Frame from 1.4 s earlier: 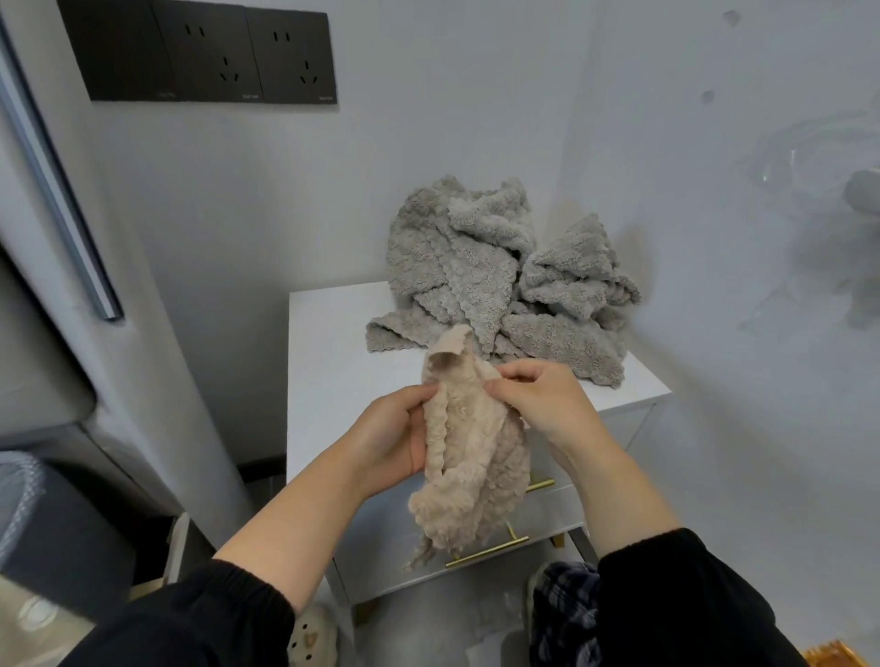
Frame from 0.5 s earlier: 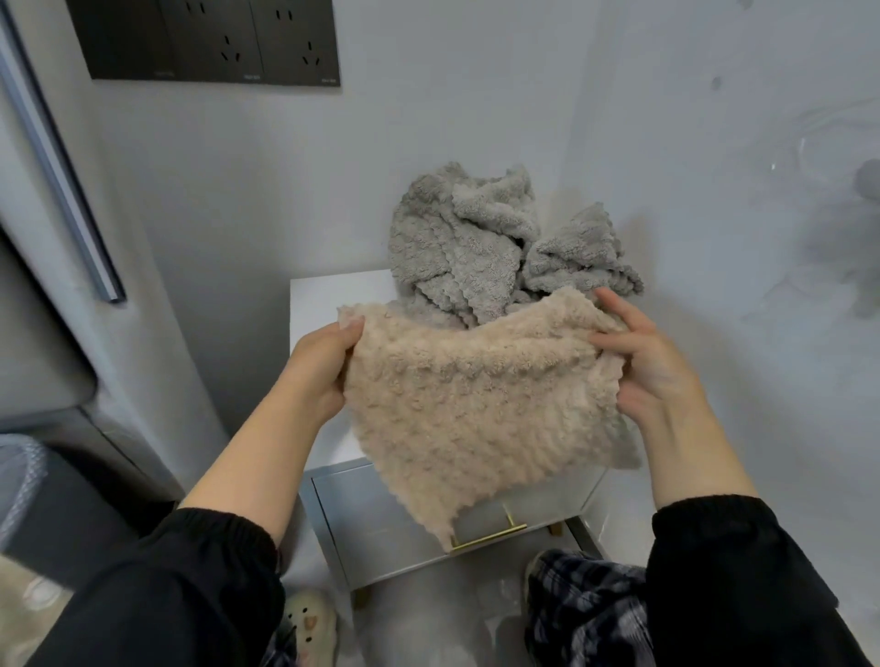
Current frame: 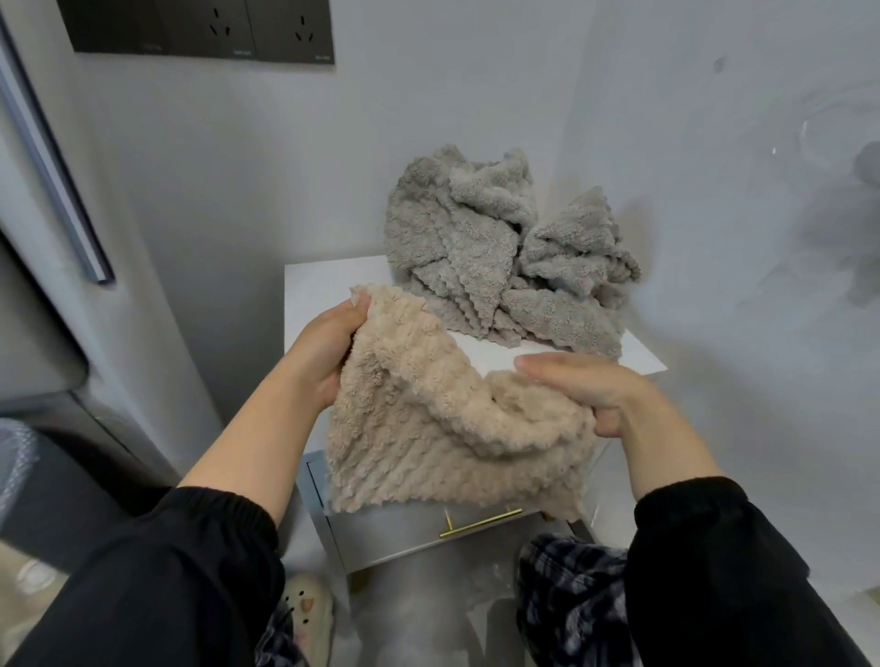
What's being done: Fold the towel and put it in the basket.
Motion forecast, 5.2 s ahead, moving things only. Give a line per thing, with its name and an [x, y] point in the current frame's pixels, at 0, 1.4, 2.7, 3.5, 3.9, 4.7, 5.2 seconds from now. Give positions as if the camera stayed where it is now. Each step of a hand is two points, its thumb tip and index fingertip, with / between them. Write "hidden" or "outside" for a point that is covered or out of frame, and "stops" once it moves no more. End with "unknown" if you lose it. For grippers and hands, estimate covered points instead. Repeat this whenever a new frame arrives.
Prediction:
beige textured towel: [447, 419] [449, 334] [452, 375] [481, 387] [523, 409] [486, 411] [457, 423]
left hand: [375, 308]/[397, 302] [315, 261]/[343, 254] [331, 395]/[339, 400] [484, 392]/[457, 378] [502, 388]/[496, 355] [460, 322]/[467, 324] [417, 347]/[413, 356]
right hand: [508, 368]/[504, 369] [555, 271]/[552, 269] [559, 414]/[564, 400] [567, 351]/[567, 354] [537, 355]/[536, 341] [524, 332]/[545, 345] [511, 348]/[527, 361]

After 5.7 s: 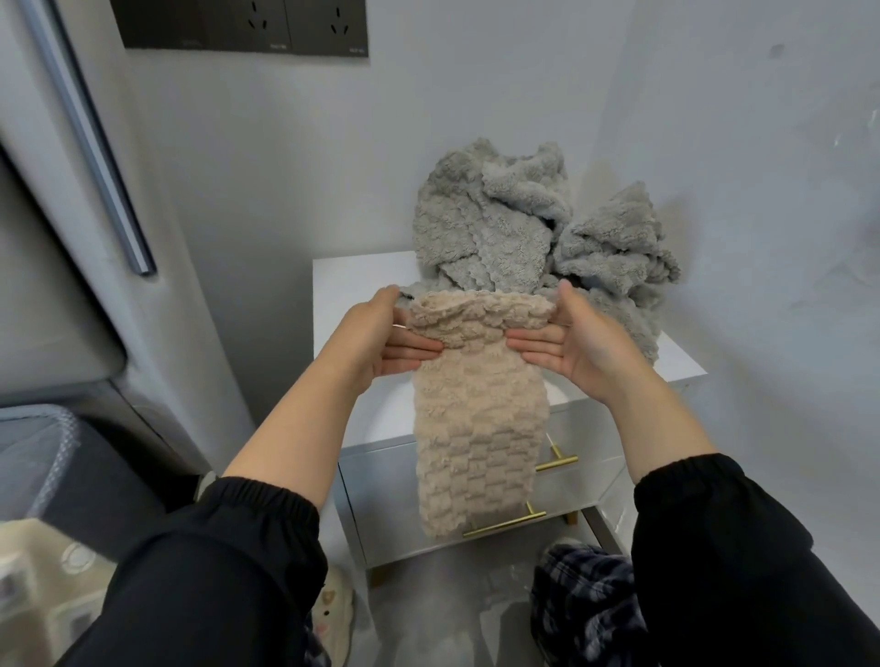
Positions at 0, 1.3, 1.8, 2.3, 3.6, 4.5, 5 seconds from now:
beige textured towel: [480, 403] [478, 412] [479, 399] [482, 395] [477, 389] [476, 356] [486, 363]
left hand: [397, 292]/[411, 320] [429, 366]/[424, 319] [423, 348]/[433, 335] [425, 357]/[431, 346] [437, 364]/[428, 351] [425, 329]/[421, 345] [449, 364]/[440, 333]
right hand: [551, 282]/[529, 311] [521, 360]/[512, 327] [529, 344]/[522, 332] [533, 353]/[521, 344] [514, 355]/[528, 351] [504, 351]/[519, 363] [506, 379]/[512, 345]

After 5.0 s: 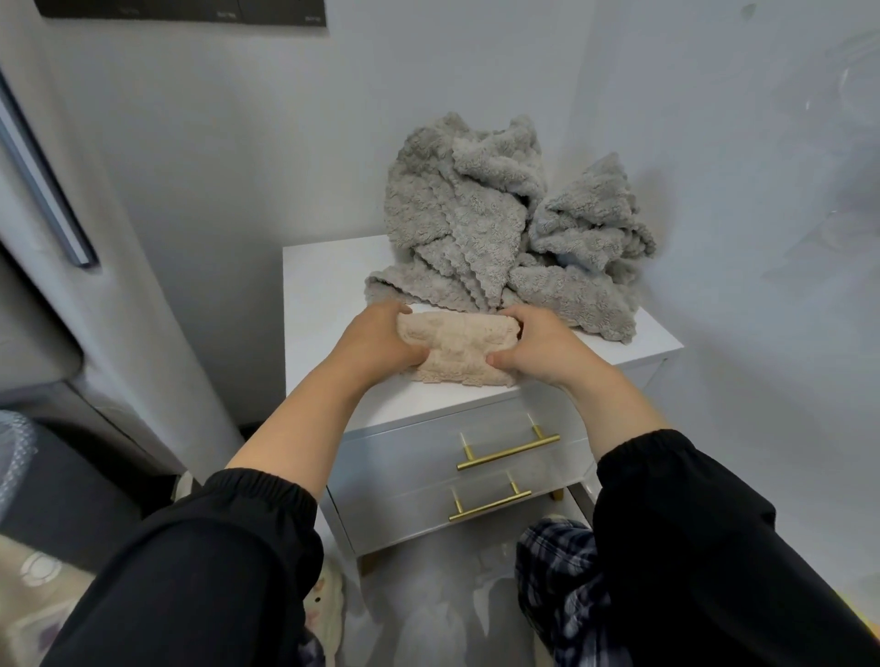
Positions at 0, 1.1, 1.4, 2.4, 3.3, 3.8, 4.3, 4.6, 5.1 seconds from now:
beige textured towel: [459, 347] outside outside outside outside outside hidden hidden hidden
left hand: [425, 349]/[415, 318] [786, 612]/[774, 581] outside/[749, 632] outside [690, 574]/[674, 571] [584, 386]/[586, 390] [493, 280]/[486, 242] [508, 192]/[483, 131] [522, 223]/[487, 183]
right hand: [484, 361]/[490, 327] outside outside outside [723, 622]/[716, 661] [654, 421]/[647, 446] [622, 178]/[641, 145] [563, 131]/[575, 121] [525, 201]/[520, 219]

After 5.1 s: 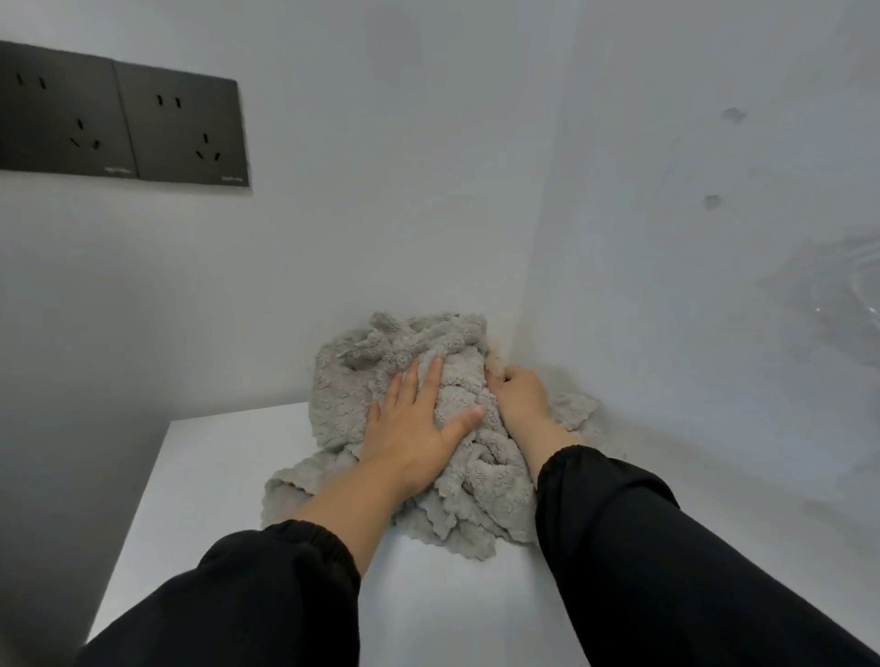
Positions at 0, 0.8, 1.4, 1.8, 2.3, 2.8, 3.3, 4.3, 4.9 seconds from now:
beige textured towel: [495, 360] [541, 275] [576, 220] [572, 391] outside outside outside outside [394, 567]
left hand: [480, 407]/[438, 351] [499, 391]/[446, 350] [560, 311]/[500, 240] [564, 260]/[586, 322] [398, 617]/[403, 644] [407, 646]/[476, 605] [365, 600]/[388, 608] [181, 562]/[210, 566] [208, 561]/[222, 543]
right hand: [485, 366]/[480, 386] [579, 214]/[570, 206] [667, 145]/[665, 134] [721, 194]/[629, 227] [600, 526]/[614, 500] [460, 657]/[448, 646] [525, 603]/[517, 567] [596, 523]/[562, 555] [547, 553]/[523, 535]

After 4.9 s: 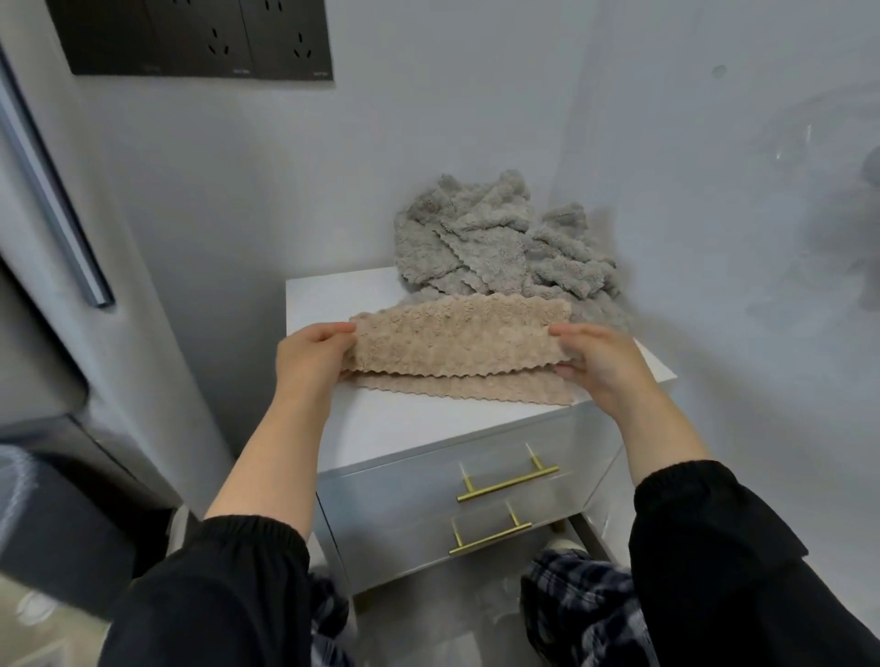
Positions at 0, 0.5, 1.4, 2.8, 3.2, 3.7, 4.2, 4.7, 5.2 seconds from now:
beige textured towel: [462, 347] [457, 353] [471, 365] [463, 385] [458, 380] [459, 382] [460, 381] [466, 378] [511, 452]
left hand: [350, 338]/[358, 327] [332, 347]/[335, 323] [382, 356]/[370, 335] [370, 362]/[350, 382] [345, 348]/[339, 366] [360, 358]/[345, 370] [342, 337]/[340, 320] [481, 379]/[473, 343] [498, 353]/[472, 358]
right hand: [560, 344]/[545, 332] [564, 359]/[550, 347] [522, 383]/[542, 352] [508, 391]/[515, 353] [510, 394]/[511, 354] [508, 401]/[512, 356] [508, 390]/[511, 357] [550, 376]/[593, 388] [566, 347]/[578, 322]

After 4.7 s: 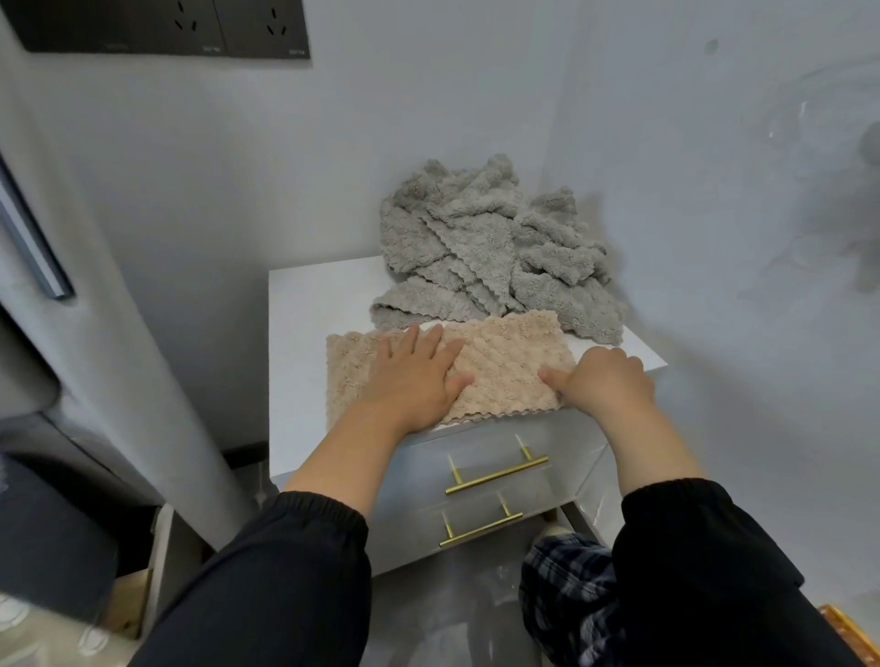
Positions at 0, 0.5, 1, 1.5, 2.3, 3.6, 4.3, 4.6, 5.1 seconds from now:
beige textured towel: [454, 369] [498, 443] [513, 418] [480, 425] [474, 407] [466, 416] [470, 380] [472, 391] [471, 394]
left hand: [469, 369]/[460, 333] [484, 343]/[458, 348] [495, 352]/[496, 326] [470, 342]/[464, 346] [422, 307]/[420, 324] [426, 371]/[418, 361] [407, 329]/[423, 319] [406, 349]/[420, 340] [431, 345]/[416, 360]
right hand: [539, 366]/[583, 377] [554, 336]/[566, 310] [541, 364]/[536, 313] [533, 352]/[547, 356] [518, 309]/[514, 312] [499, 363]/[510, 356] [512, 333]/[508, 321] [521, 349]/[504, 336] [512, 340]/[521, 367]

